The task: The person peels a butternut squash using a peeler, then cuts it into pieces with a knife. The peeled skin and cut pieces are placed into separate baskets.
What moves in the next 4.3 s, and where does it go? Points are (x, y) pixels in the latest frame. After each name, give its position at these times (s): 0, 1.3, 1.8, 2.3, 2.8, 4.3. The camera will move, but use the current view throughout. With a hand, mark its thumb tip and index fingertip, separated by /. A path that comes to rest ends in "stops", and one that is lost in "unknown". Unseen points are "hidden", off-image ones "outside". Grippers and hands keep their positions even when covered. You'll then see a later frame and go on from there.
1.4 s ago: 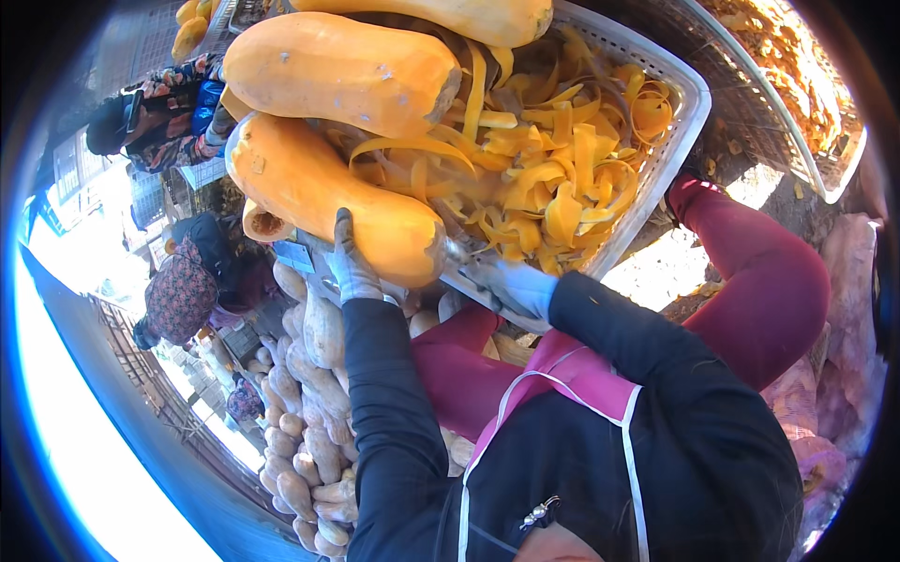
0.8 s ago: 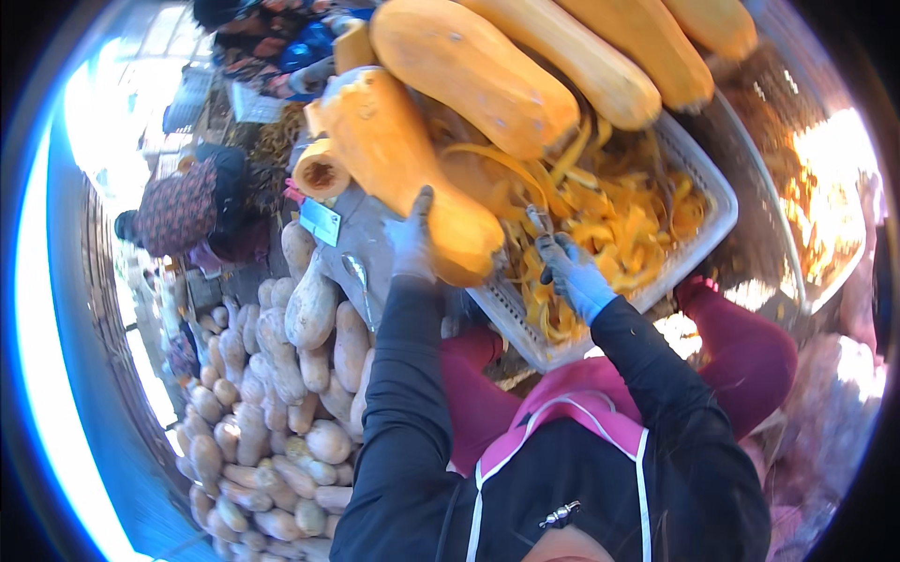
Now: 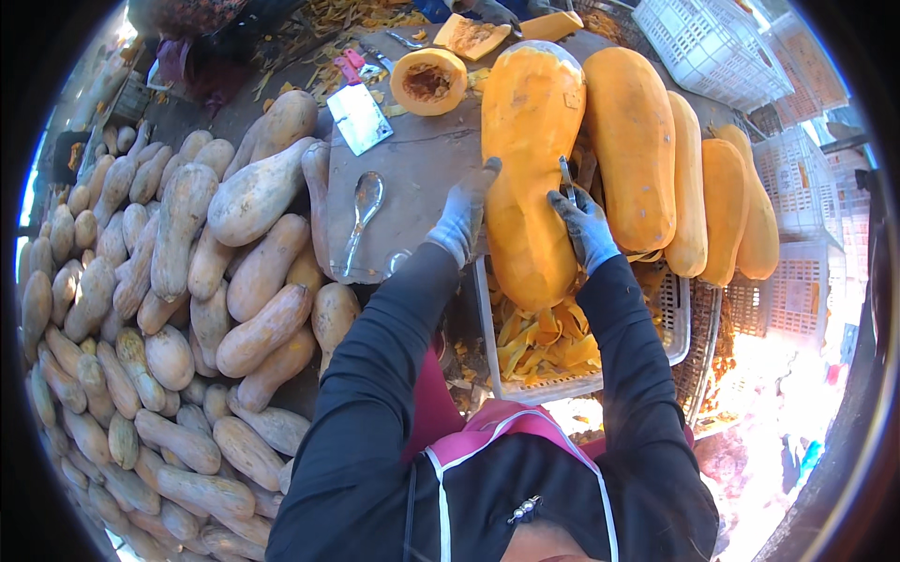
large partly peeled butternut squash: (530, 171) (527, 162) (519, 162) (514, 170) (531, 175) (549, 176)
metal Y-shaped peeler: (567, 180) (579, 162) (553, 158) (561, 158) (582, 171) (569, 273)
left hand: (493, 159)/(497, 170) (480, 158)/(498, 162) (485, 160)/(504, 167) (456, 169)/(462, 177) (499, 164)/(512, 173) (532, 171)/(534, 176)
right hand: (554, 189)/(552, 188) (568, 175)/(568, 182) (542, 171)/(546, 175) (552, 176)/(544, 171) (573, 179)/(559, 175) (563, 298)/(583, 278)

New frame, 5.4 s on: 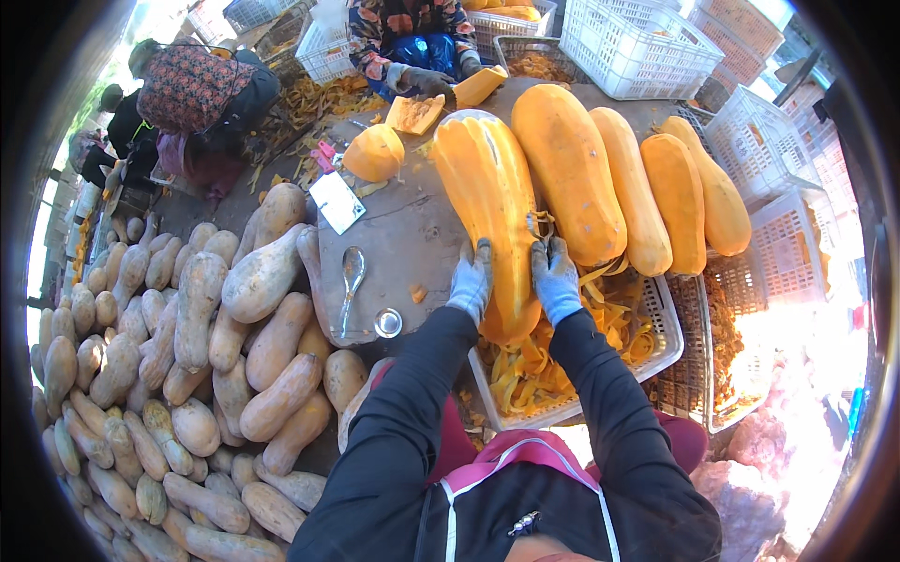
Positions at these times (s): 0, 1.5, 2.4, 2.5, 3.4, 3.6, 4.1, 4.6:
large partly peeled butternut squash: (495, 218) (511, 223) (512, 230) (512, 230) (525, 217) (526, 218) (520, 221) (520, 223)
metal Y-shaped peeler: (541, 228) (544, 315) (538, 362) (541, 342) (554, 344) (566, 351) (575, 339) (570, 327)
left hand: (481, 241)/(470, 237) (497, 308)/(516, 320) (504, 296)/(514, 301) (505, 297)/(515, 303) (497, 301)/(536, 303) (501, 303)/(537, 308) (498, 302)/(532, 305) (503, 304)/(520, 300)
right hand: (538, 244)/(545, 244) (541, 347)/(555, 336) (533, 383)/(539, 374) (536, 367)/(544, 360) (554, 374)/(569, 360) (560, 383)/(574, 366) (574, 375)/(586, 358) (571, 354)/(586, 337)

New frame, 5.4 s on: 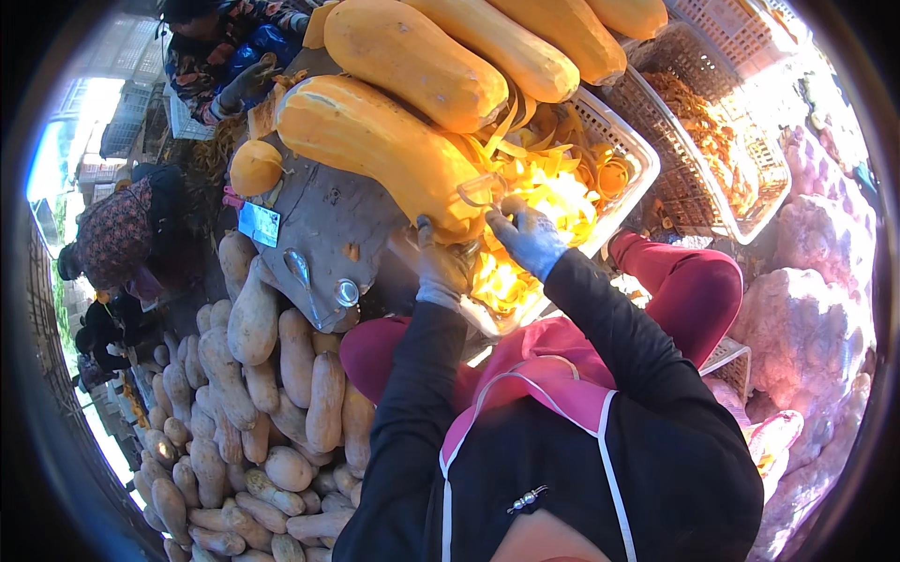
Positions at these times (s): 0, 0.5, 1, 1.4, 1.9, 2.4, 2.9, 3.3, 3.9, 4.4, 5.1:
metal Y-shaped peeler: (481, 194) (483, 238) (499, 240) (478, 172) (508, 207) (488, 226) (484, 238) (546, 229) (468, 121) (482, 169) (509, 187)
left hand: (420, 218)/(442, 205) (418, 216)/(445, 209) (431, 207)/(461, 210) (413, 189)/(396, 202) (433, 154)/(422, 152) (460, 155)/(415, 159) (455, 158)/(364, 167) (459, 157)/(367, 166) (387, 163)/(410, 154) (381, 160)/(387, 165) (389, 193)/(416, 180)
right hand: (490, 215)/(502, 220) (478, 246)/(469, 266) (500, 233)/(486, 254) (473, 197)/(475, 205) (504, 237)/(518, 233) (486, 256)/(490, 248) (501, 264)/(493, 260) (557, 251)/(558, 251) (466, 148)/(466, 142) (469, 188)/(473, 182) (469, 212)/(468, 198)

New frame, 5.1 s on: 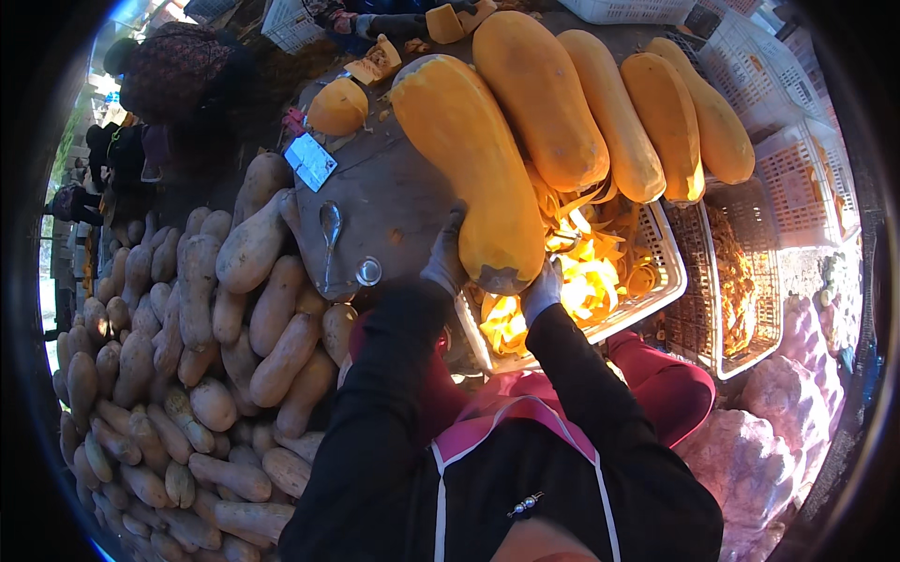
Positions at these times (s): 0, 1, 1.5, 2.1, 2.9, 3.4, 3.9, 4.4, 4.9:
large partly peeled butternut squash: (478, 169) (463, 166) (440, 193) (439, 208) (496, 102) (508, 228) (484, 234) (488, 197) (465, 172)
metal Y-shaped peeler: (554, 250) (502, 111) (496, 153) (487, 167) (566, 148) (630, 138) (569, 165) (558, 169) (549, 174)
left hand: (457, 206)/(482, 206) (419, 163)/(448, 161) (405, 190)/(445, 180) (396, 223)/(432, 206) (402, 175)/(444, 134) (440, 230)/(477, 211) (457, 220)/(493, 212) (445, 219)/(471, 216) (430, 237)/(454, 231)
right hand: (512, 256)/(514, 242) (493, 119)/(492, 131) (481, 160)/(490, 168) (475, 171)/(457, 173) (571, 130)/(562, 115) (550, 145)/(541, 143) (557, 187)/(538, 189) (566, 251)/(545, 243) (541, 188)/(535, 190)

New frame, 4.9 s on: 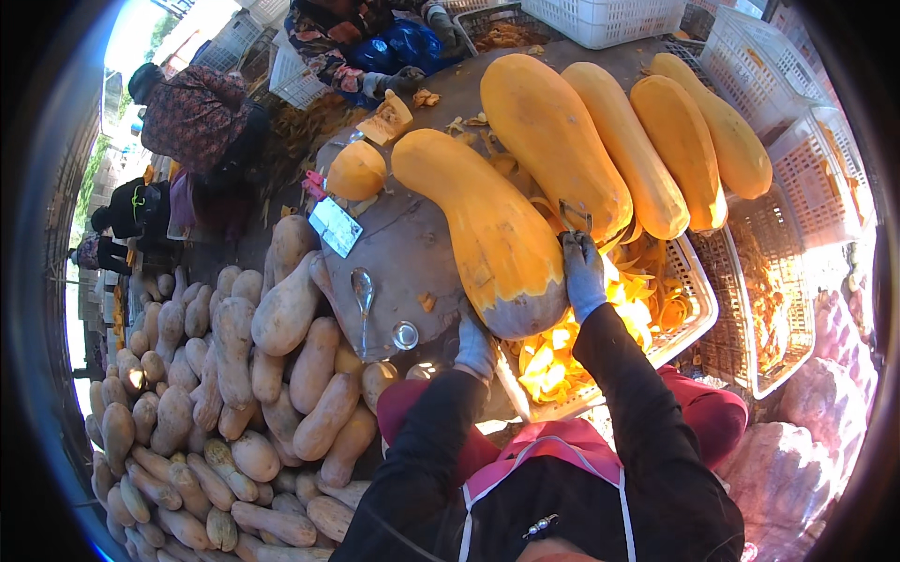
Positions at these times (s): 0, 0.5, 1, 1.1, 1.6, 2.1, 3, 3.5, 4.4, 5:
large partly peeled butternut squash: (492, 230) (489, 236) (489, 236) (489, 236) (489, 236) (493, 229) (492, 231) (492, 231) (491, 232) (488, 249)
metal Y-shaped peeler: (575, 221) (592, 323) (574, 385) (582, 386) (623, 376) (588, 296) (568, 334) (556, 274) (545, 295) (538, 302)
left hand: (462, 294)/(486, 284) (467, 315)/(460, 296) (560, 388)/(563, 381) (569, 388)/(574, 381) (579, 385)/(585, 375) (503, 244)/(505, 225) (508, 244)/(505, 225) (513, 232)/(507, 211) (507, 228)/(500, 208) (494, 252)/(473, 223)
right hand: (569, 237)/(563, 238) (584, 347)/(579, 343) (576, 427)/(592, 397) (586, 426)/(599, 396) (645, 390)/(608, 386) (597, 313)/(583, 317) (572, 355)/(573, 355) (569, 294)/(564, 297) (552, 315)/(540, 323) (540, 327)/(525, 330)

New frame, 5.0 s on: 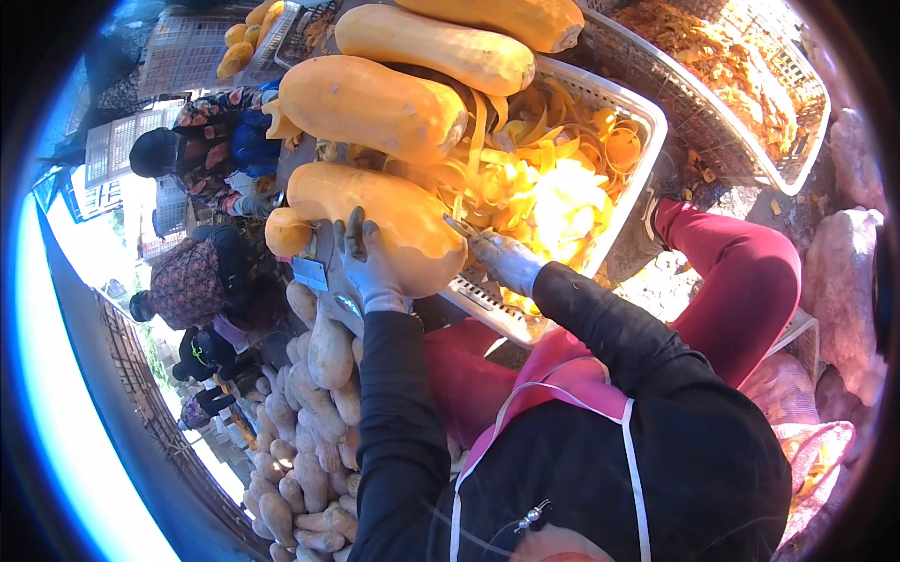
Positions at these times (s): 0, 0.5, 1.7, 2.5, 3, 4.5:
large partly peeled butternut squash: (380, 219) (378, 215) (358, 217) (367, 212) (375, 211) (388, 209)
metal Y-shaped peeler: (461, 228) (469, 216) (427, 211) (534, 243) (494, 230) (459, 188)
left hand: (374, 224)/(350, 212) (418, 221)/(392, 198) (374, 204)/(371, 183) (379, 190)/(375, 173) (371, 195)/(370, 177) (416, 213)/(386, 190)
right hand: (474, 250)/(469, 258) (478, 240)/(476, 251) (443, 221)/(463, 215) (542, 260)/(556, 248) (505, 241)/(517, 233) (481, 219)/(475, 215)

